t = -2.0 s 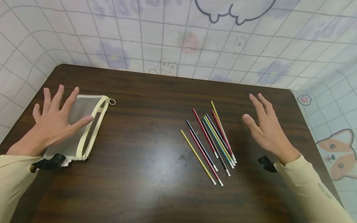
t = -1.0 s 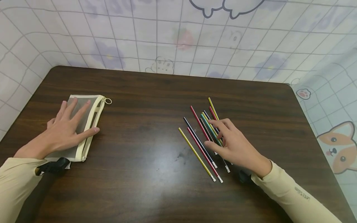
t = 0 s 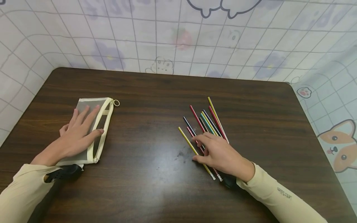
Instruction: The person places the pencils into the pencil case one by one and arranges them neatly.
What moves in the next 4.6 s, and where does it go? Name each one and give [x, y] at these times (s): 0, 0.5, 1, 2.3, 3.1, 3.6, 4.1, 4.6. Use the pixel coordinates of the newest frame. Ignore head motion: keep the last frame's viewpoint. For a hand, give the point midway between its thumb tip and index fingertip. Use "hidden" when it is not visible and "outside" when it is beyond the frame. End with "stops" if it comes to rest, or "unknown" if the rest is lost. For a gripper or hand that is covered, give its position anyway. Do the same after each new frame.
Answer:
mesh zipper pencil case: [87, 131] [98, 132] [104, 131] [112, 136] [119, 137] [121, 138] stops
yellow pencil: [197, 153] [194, 155] [192, 156] [150, 140] [136, 136] [134, 139] [133, 134] [130, 132]
left hand: [105, 117] [110, 117] [114, 115] [122, 120] [128, 121] unknown
right hand: [191, 149] [190, 151] [189, 150] [150, 137] [138, 132] [136, 133] [135, 135] [133, 134]

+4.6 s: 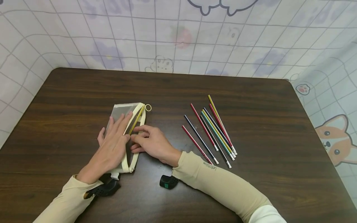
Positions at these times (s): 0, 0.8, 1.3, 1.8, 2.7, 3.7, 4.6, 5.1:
left hand: [131, 122] [129, 121] [133, 123] [141, 129] [134, 127] unknown
right hand: [134, 133] [136, 135] [155, 131] [173, 128] [192, 130] [190, 141] [191, 143] [191, 139]

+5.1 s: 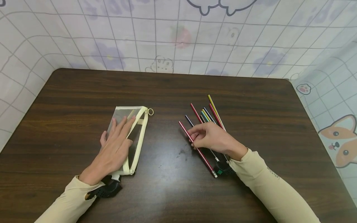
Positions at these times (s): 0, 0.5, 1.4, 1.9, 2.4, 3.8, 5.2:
red pencil: [198, 149] [189, 151] [163, 142] [151, 133] [142, 134] hidden hidden
right hand: [191, 139] [183, 138] [165, 128] [157, 120] [147, 125] [146, 128] [191, 127]

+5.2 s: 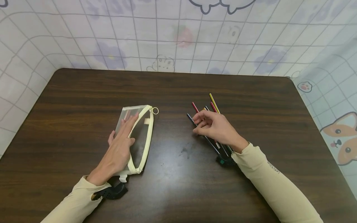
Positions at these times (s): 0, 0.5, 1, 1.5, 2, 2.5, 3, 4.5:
dark blue pencil: [204, 135] [204, 135] [203, 135] [200, 138] [199, 140] [199, 139] [192, 141] [159, 133]
right hand: [193, 126] [196, 127] [196, 128] [192, 134] [194, 135] [194, 132] [188, 132] [162, 123]

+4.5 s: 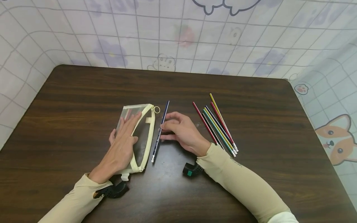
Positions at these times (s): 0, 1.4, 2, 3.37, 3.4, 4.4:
dark blue pencil: [161, 131] [144, 132] hidden hidden hidden hidden
right hand: [163, 122] [144, 132] [150, 127] [208, 104] [209, 104] [221, 112]

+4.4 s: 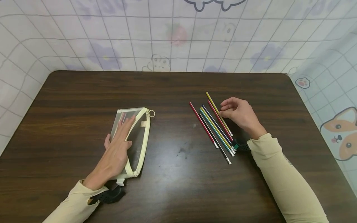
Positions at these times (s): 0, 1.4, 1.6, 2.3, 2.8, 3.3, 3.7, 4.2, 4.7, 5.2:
yellow pencil: [219, 114] [219, 117] [216, 117] [195, 124] [181, 126] [165, 132] [155, 135] [145, 133] [140, 136] [139, 137]
right hand: [218, 110] [215, 115] [212, 116] [192, 121] [180, 122] [166, 125] [156, 127] [147, 126] [144, 130] [141, 135]

